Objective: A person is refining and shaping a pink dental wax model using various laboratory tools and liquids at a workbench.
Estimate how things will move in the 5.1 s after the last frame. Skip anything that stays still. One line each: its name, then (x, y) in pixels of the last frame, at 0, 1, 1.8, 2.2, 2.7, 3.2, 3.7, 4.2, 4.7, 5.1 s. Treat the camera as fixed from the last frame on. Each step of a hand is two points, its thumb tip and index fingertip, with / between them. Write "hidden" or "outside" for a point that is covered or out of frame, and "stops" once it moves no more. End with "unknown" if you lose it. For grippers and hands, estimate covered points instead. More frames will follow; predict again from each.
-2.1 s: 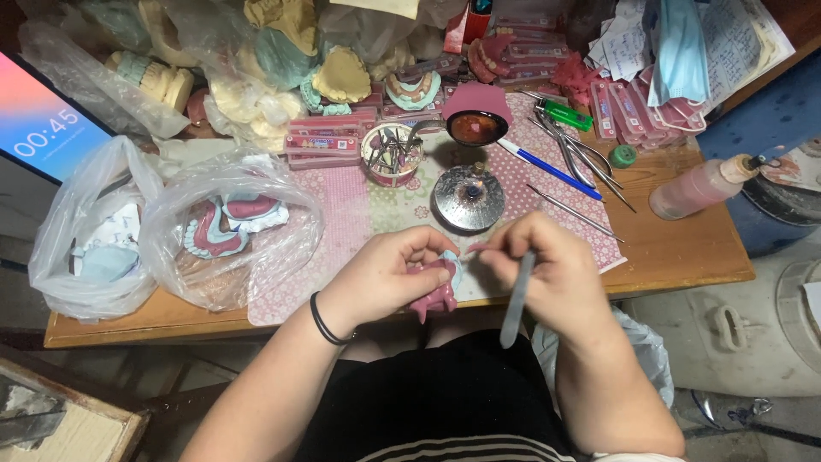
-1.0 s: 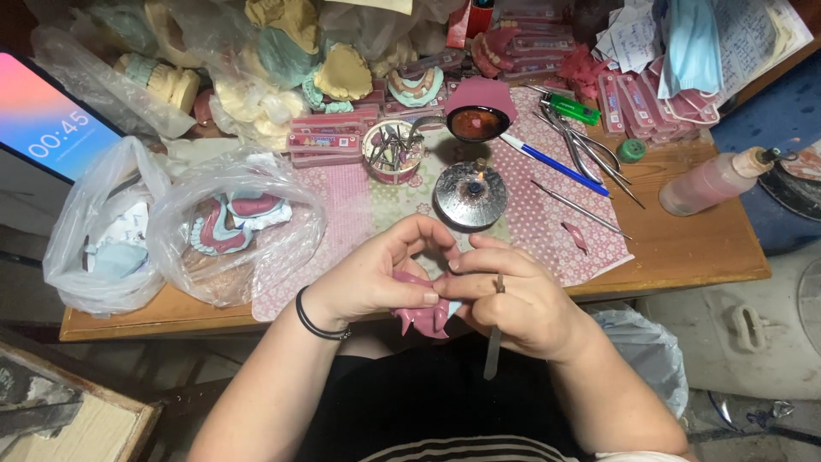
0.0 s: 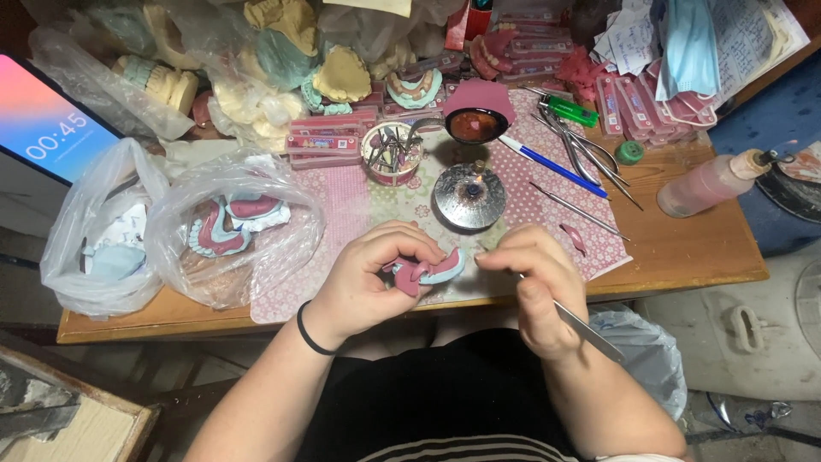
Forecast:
pink wax dental model on blue cast: (427, 272) (419, 289) (416, 295) (417, 296) stops
metal scalpel: (568, 318) (538, 325) (539, 334) (537, 331) (546, 328) (545, 311) (538, 322) (544, 308) (539, 314) (547, 308)
left hand: (437, 283)/(434, 264) (440, 289)/(439, 281) (435, 293)/(435, 286) (436, 294)/(434, 290) (440, 300)/(439, 296) (440, 297)/(441, 293) (441, 297)/(441, 291) (440, 295)/(440, 288) (443, 294)/(445, 289) (445, 295)/(447, 291)
right hand: (535, 285)/(485, 260) (458, 303)/(485, 312) (452, 311)/(476, 320) (456, 313)/(477, 321) (462, 319)/(488, 326) (471, 310)/(495, 312) (461, 314)/(488, 317) (470, 319)/(494, 318) (464, 312)/(490, 315) (465, 314)/(489, 316)

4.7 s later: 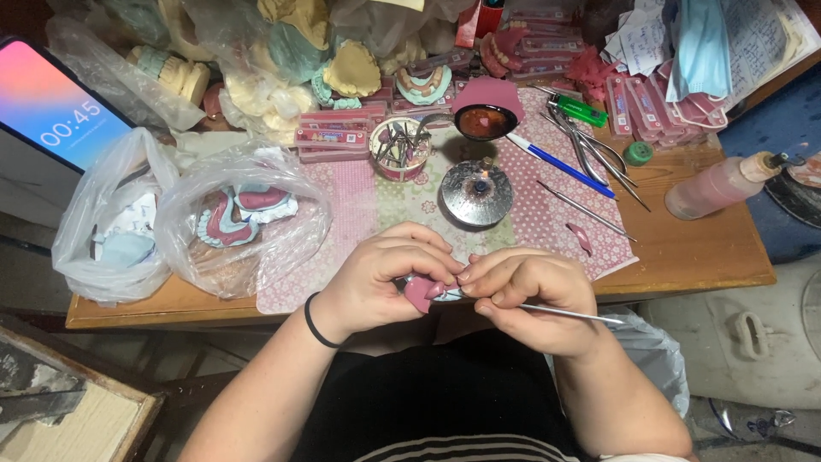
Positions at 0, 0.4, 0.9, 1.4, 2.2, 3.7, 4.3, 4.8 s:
pink wax dental model on blue cast: (427, 290) (429, 292) (442, 281) (465, 279) (453, 269) (425, 214) stops
metal scalpel: (545, 309) (554, 303) (590, 271) (544, 296) (540, 299) (709, 251) (529, 299) (517, 310)
squeeze-bottle torch with pink liquid: (718, 186) (718, 186) (718, 186) (718, 186) (718, 186) (713, 202) (490, 267) (474, 272)
left hand: (449, 287)/(452, 282) (451, 288)/(453, 285) (455, 288)/(457, 278) (477, 304)/(478, 296) (437, 253)/(450, 232) (445, 242)/(408, 175) stops
right hand: (470, 305)/(496, 309) (471, 307)/(495, 310) (527, 263)/(539, 254) (478, 282)/(517, 276) (480, 279)/(523, 282) (682, 207)/(742, 227) (475, 291)/(527, 279) (465, 298)/(515, 290)

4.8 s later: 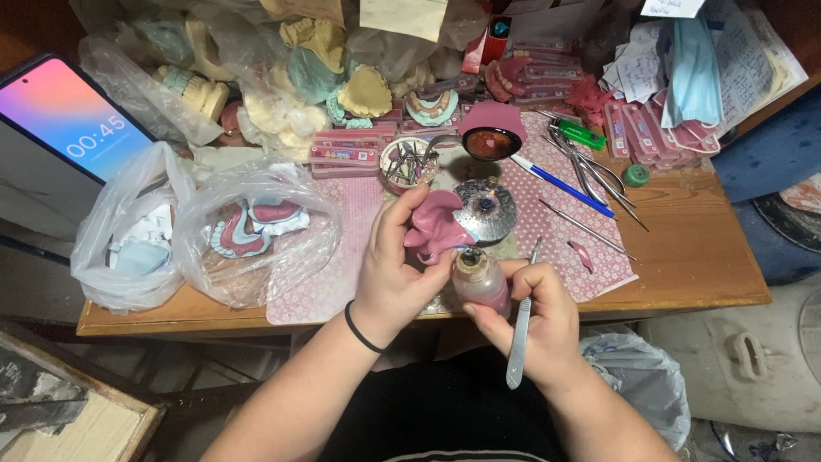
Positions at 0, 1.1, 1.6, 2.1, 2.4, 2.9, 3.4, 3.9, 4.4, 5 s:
pink wax dental model on blue cast: (437, 227) (447, 237) (452, 241) (452, 241) (454, 243) (449, 247) (452, 252) (455, 253) (454, 253) (449, 244)
metal scalpel: (522, 321) (722, 253) (588, 303) (528, 307) (524, 307) (524, 301) (538, 294) (541, 295) (550, 297) (585, 288)
squeeze-bottle torch with pink liquid: (481, 282) (714, 213) (706, 214) stops
left hand: (452, 250)/(420, 190) (461, 272)/(444, 206) (463, 278)/(445, 203) (462, 281)/(453, 206) (461, 283)/(456, 210) (461, 284)/(453, 212) (459, 284)/(454, 217) (461, 284)/(454, 221) (461, 283)/(451, 220) (463, 279)/(448, 213)
right hand: (472, 309)/(520, 301) (688, 223)/(749, 233) (566, 293)/(559, 268) (468, 284)/(491, 292) (468, 283)/(491, 292) (469, 280)/(488, 289) (484, 288)/(500, 288) (492, 288)/(508, 289) (501, 291)/(520, 293) (539, 273)/(559, 278)

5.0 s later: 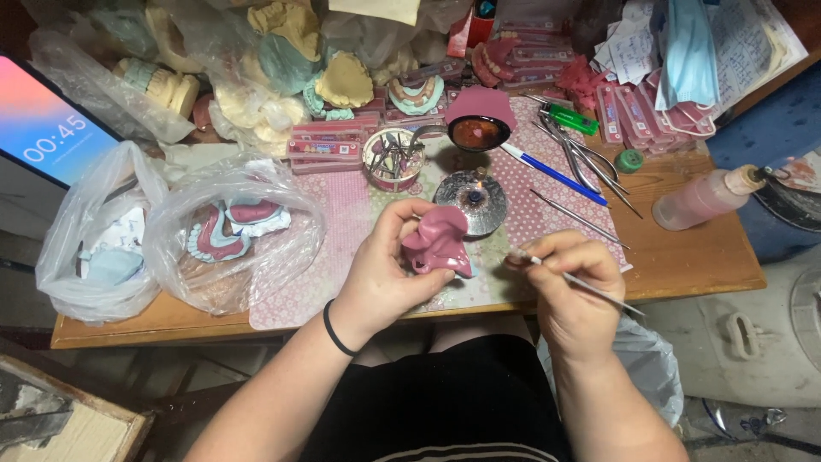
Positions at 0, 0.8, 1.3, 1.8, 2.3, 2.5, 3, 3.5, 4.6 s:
pink wax dental model on blue cast: (437, 240) (485, 276) (490, 271) (460, 253) (456, 231) (454, 230) (459, 232) (454, 236) (450, 245)
metal scalpel: (580, 282) (564, 289) (604, 291) (709, 227) (536, 321) (534, 317) (527, 328) (576, 313) (621, 304)
squeeze-bottle torch with pink liquid: (703, 199) (703, 199) (703, 199) (710, 195) (503, 285) (501, 279) (492, 285) (548, 268) (704, 195)
left hand: (453, 276)/(436, 208) (474, 283)/(479, 247) (474, 278)/(478, 250) (443, 270)/(447, 245) (450, 263)/(440, 222) (447, 261)/(436, 220) (449, 265)/(442, 231) (444, 265)/(438, 234) (435, 252)/(435, 229)
right hand: (532, 269)/(553, 272) (510, 260)/(559, 262) (547, 255)/(594, 263) (675, 203)/(736, 217) (480, 309)/(539, 300) (483, 300)/(541, 299) (472, 312)/(534, 304) (523, 293)/(580, 290) (598, 268)/(574, 262)

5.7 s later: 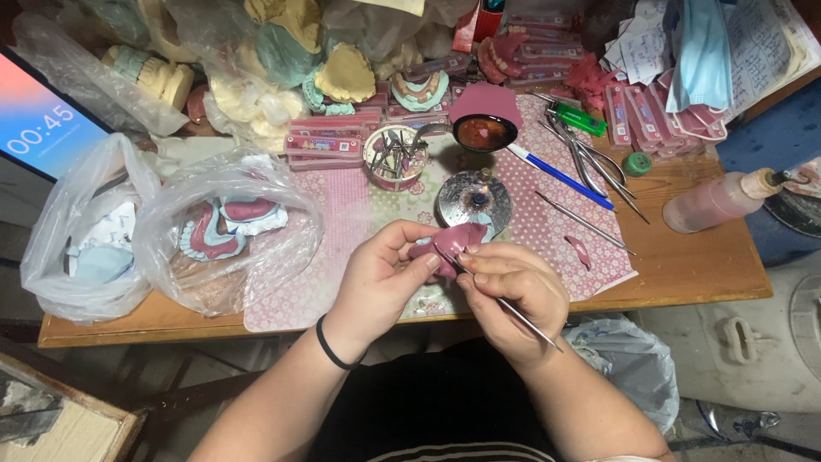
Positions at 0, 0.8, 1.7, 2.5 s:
metal scalpel: (507, 305) (517, 310) (530, 311) (545, 304)
right hand: (458, 270)/(475, 283) (466, 276)/(482, 290) (476, 281)/(493, 295) (491, 284)/(503, 292)

